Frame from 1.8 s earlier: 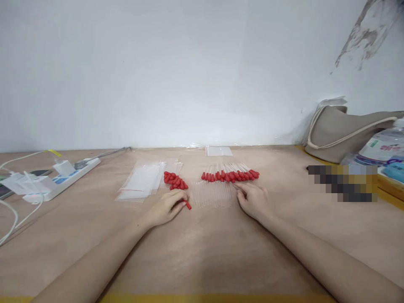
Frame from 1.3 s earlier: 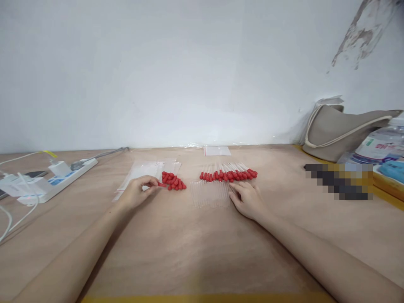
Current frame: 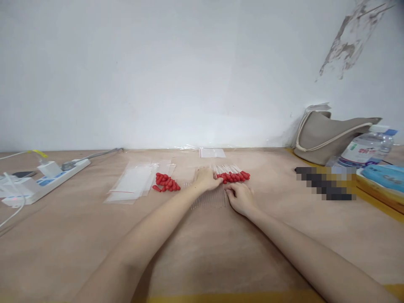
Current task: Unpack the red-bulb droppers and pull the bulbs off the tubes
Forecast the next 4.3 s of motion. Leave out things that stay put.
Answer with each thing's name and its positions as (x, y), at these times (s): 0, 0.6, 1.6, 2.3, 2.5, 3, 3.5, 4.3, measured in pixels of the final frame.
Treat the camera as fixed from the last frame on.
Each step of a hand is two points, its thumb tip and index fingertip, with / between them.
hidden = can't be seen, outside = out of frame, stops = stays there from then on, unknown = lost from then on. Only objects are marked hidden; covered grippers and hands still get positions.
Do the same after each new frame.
red rubber bulb: (215, 176) (198, 199) (198, 207) (193, 216) (179, 204) (153, 180) (157, 184) hidden
clear dropper tube: (215, 168) (208, 186) (204, 208) (201, 217) (203, 211) (229, 186) (228, 193) hidden
left hand: (223, 179)/(216, 183) (195, 204)/(191, 204) (198, 207)/(198, 210) (194, 211)/(189, 221) (186, 206)/(182, 217) (153, 183)/(157, 181) (155, 186)/(158, 184) (222, 180)/(218, 177)
right hand: (229, 190)/(225, 191) (223, 188)/(223, 175) (207, 209)/(209, 210) (213, 217)/(206, 217) (218, 211)/(211, 210) (236, 191)/(232, 187) (233, 191)/(229, 189) (228, 190)/(225, 187)

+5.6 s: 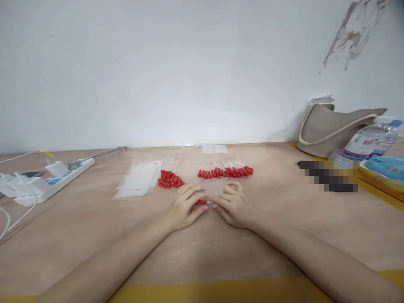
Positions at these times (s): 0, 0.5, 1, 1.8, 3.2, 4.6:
red rubber bulb: (201, 202) (205, 208) (202, 215) (155, 171) hidden hidden
clear dropper tube: (211, 203) (210, 209) (209, 214) (236, 180) hidden hidden
red rubber bulb: hidden hidden hidden hidden (213, 171) (197, 193)
left hand: (204, 206)/(207, 198) (205, 206)/(200, 214) (203, 208)/(196, 219) (156, 174)/(158, 170) (219, 169)/(212, 172) (193, 194)/(191, 193)
right hand: (216, 204)/(211, 201) (217, 208)/(214, 208) (221, 213)/(214, 214) (241, 184)/(237, 178) (235, 191)/(232, 193) (238, 182)/(233, 179)

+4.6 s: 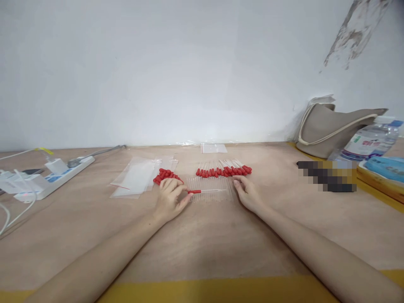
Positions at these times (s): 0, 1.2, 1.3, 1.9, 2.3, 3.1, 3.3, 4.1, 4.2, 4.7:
red rubber bulb: (195, 192) (201, 207) (200, 209) (155, 172) (152, 171) hidden hidden hidden hidden hidden
clear dropper tube: (213, 191) (206, 208) (206, 209) (234, 174) (238, 181) (231, 190) hidden hidden hidden hidden
red rubber bulb: hidden hidden hidden hidden hidden hidden hidden hidden (219, 169) (205, 197)
clear dropper tube: hidden hidden hidden hidden hidden hidden hidden hidden (220, 158) (218, 195)
left hand: (191, 193)/(189, 191) (201, 205)/(199, 208) (199, 206)/(197, 210) (150, 167)/(157, 174) (155, 168)/(151, 169) (164, 168)/(164, 168) (196, 175)/(196, 176) (226, 165)/(221, 172) (220, 172)/(216, 178) (202, 200)/(200, 197)
right hand: (236, 181)/(231, 178) (215, 207)/(212, 206) (217, 208)/(212, 207) (243, 180)/(237, 173) (244, 185)/(239, 183) (234, 187)/(231, 186) (237, 186)/(230, 183) (239, 183)/(234, 175) (240, 180)/(240, 170) (222, 197)/(218, 190)

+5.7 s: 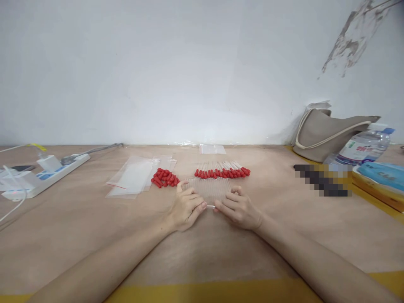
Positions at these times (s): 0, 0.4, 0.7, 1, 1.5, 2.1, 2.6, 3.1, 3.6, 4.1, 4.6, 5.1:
red rubber bulb: (205, 206) (168, 181) (150, 169) (146, 169) hidden hidden hidden hidden hidden hidden hidden hidden
clear dropper tube: (212, 207) (231, 191) (235, 178) (234, 183) (232, 189) hidden hidden hidden hidden hidden hidden hidden
red rubber bulb: hidden hidden hidden hidden hidden hidden hidden (209, 172) (202, 197) (208, 203) (204, 208) hidden
clear dropper tube: hidden hidden hidden hidden hidden hidden hidden (221, 164) (212, 198) (212, 203) (209, 208) (233, 185)
left hand: (204, 203)/(201, 211) (187, 193)/(187, 201) (157, 169)/(153, 163) (152, 169)/(149, 169) (153, 161)/(153, 163) (222, 172)/(217, 173) (224, 167)/(218, 167) (208, 172)/(206, 172) (201, 199)/(205, 197) (207, 203)/(207, 205) (204, 204)/(197, 213) (180, 181)/(180, 192)
right hand: (217, 208)/(216, 206) (233, 190)/(230, 188) (241, 184)/(237, 183) (239, 186)/(237, 188) (237, 190)/(234, 190) (235, 186)/(234, 192) (233, 189)/(230, 190) (237, 180)/(237, 176) (215, 201)/(211, 194) (213, 204)/(212, 205) (219, 208)/(209, 210) (235, 188)/(229, 181)

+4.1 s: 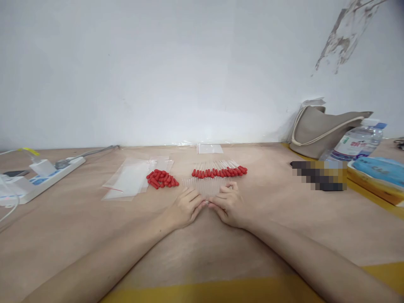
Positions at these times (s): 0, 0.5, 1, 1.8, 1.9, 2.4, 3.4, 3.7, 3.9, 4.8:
clear dropper tube: (210, 203) (207, 208) (231, 184) (231, 185) (230, 188) hidden hidden hidden hidden hidden
red rubber bulb: hidden hidden hidden hidden hidden hidden (210, 173) (198, 201) (200, 201) (202, 208)
clear dropper tube: hidden hidden hidden hidden hidden hidden (223, 164) (212, 199) (211, 200) (207, 209)
left hand: (204, 203)/(204, 204) (201, 204)/(195, 213) (176, 181)/(178, 192) (147, 160)/(145, 164) (147, 158)/(146, 161) (216, 172)/(213, 172) (210, 177)/(208, 178) (193, 202)/(192, 202) (196, 205)/(195, 203) (202, 206)/(198, 213)
right hand: (210, 203)/(210, 205) (217, 207)/(207, 210) (233, 187)/(226, 180) (236, 188)/(231, 182) (235, 188)/(230, 183) (236, 185)/(232, 185) (239, 178)/(241, 169) (218, 200)/(212, 190) (216, 201)/(211, 197) (217, 208)/(207, 209)

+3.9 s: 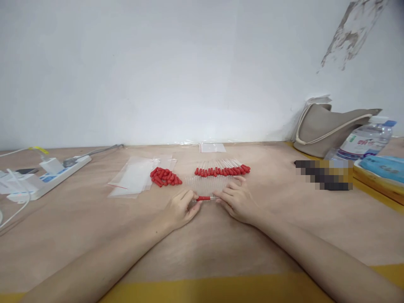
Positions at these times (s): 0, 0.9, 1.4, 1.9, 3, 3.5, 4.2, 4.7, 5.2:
red rubber bulb: (203, 199) (206, 206) (200, 205) (145, 164) hidden hidden hidden hidden hidden
clear dropper tube: (214, 198) (211, 207) (210, 205) (239, 181) hidden hidden hidden hidden hidden
red rubber bulb: hidden hidden hidden hidden (231, 169) (228, 168) (214, 170) (209, 189) (215, 195)
clear dropper tube: hidden hidden hidden hidden hidden hidden (228, 161) (221, 187) (219, 195)
left hand: (200, 203)/(198, 201) (205, 204)/(201, 210) (195, 201)/(192, 212) (151, 164)/(152, 166) (235, 174)/(232, 168) (234, 173)/(230, 168) (217, 171)/(218, 172) (203, 195)/(206, 196) (215, 195)/(216, 195)
right hand: (219, 199)/(214, 195) (220, 206)/(210, 207) (228, 204)/(217, 204) (247, 183)/(243, 185) (236, 184)/(238, 189) (235, 190)/(239, 192) (235, 186)/(238, 190) (227, 190)/(221, 182) (222, 196)/(222, 197)

